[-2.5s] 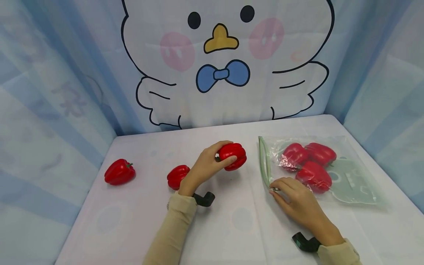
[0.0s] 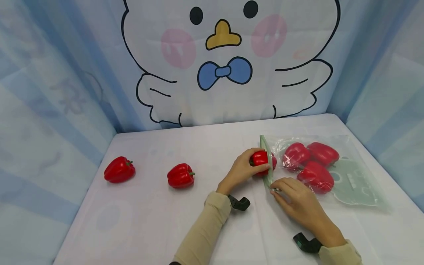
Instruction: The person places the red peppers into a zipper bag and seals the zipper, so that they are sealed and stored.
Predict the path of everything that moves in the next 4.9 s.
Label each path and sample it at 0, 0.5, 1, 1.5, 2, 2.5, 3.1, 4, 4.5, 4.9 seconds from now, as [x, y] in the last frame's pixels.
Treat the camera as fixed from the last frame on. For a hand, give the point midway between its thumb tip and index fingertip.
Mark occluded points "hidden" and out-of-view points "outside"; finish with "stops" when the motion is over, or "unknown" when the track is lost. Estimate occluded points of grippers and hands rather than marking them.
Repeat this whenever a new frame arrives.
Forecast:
red bell pepper: [264, 162] [267, 166] [268, 168] [269, 168] [274, 169] [282, 169] [289, 172] [298, 175] stops
left hand: [267, 157] [270, 160] [269, 163] [263, 163] [268, 165] [271, 166] [274, 168] [280, 172] [279, 172] [270, 166]

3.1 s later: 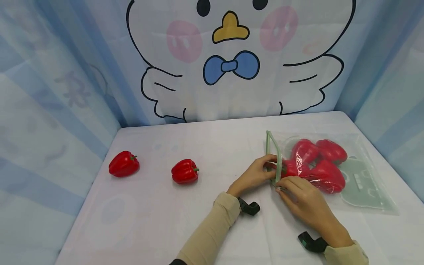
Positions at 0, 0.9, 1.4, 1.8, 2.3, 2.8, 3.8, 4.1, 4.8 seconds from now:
red bell pepper: [295, 171] [305, 174] stops
left hand: [280, 166] [286, 171] [285, 170] [276, 165] [260, 163] [239, 156] [206, 155] [200, 162] [198, 170]

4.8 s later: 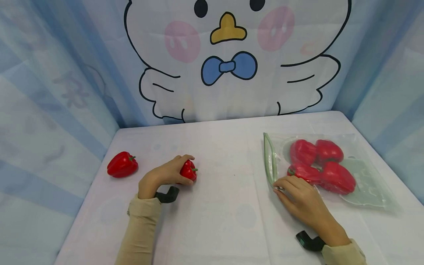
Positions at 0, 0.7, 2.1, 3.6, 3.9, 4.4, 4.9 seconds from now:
red bell pepper: [186, 172] [194, 165] [232, 156] [262, 153] [268, 155] [271, 155] [274, 155]
left hand: [196, 170] [202, 165] [233, 152] [263, 144] [271, 150] [269, 157] [271, 157]

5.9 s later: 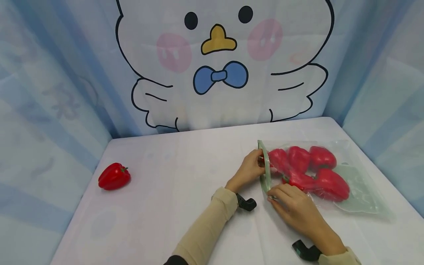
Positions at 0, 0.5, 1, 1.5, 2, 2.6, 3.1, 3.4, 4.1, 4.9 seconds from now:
red bell pepper: [278, 160] [285, 161] [293, 163] [296, 162] stops
left hand: [272, 163] [278, 161] [276, 162] [275, 163] [276, 164] [277, 164] [271, 164] [260, 161] [232, 144] [176, 143]

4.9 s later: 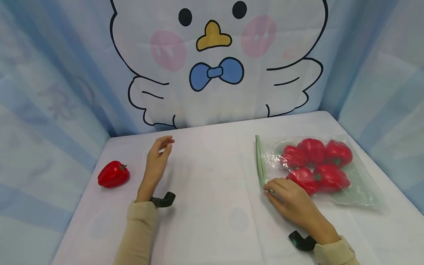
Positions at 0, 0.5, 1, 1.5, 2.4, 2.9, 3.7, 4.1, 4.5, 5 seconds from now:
red bell pepper: [113, 174] [113, 174] [113, 174] [113, 174] [113, 174] [113, 174] [120, 165] [130, 161] [147, 157] [167, 155]
left hand: [173, 140] [153, 141] [139, 147] [137, 147] [120, 158] [116, 162] [119, 152] [130, 147] [144, 144] [161, 144]

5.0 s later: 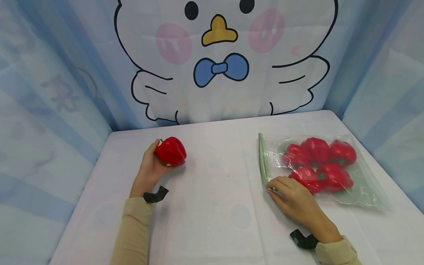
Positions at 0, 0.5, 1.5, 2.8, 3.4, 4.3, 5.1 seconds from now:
red bell pepper: [171, 152] [185, 150] [221, 153] [250, 154] [252, 154] [254, 156] [268, 162]
left hand: [164, 140] [179, 139] [219, 142] [244, 143] [246, 142] [254, 143] [263, 151]

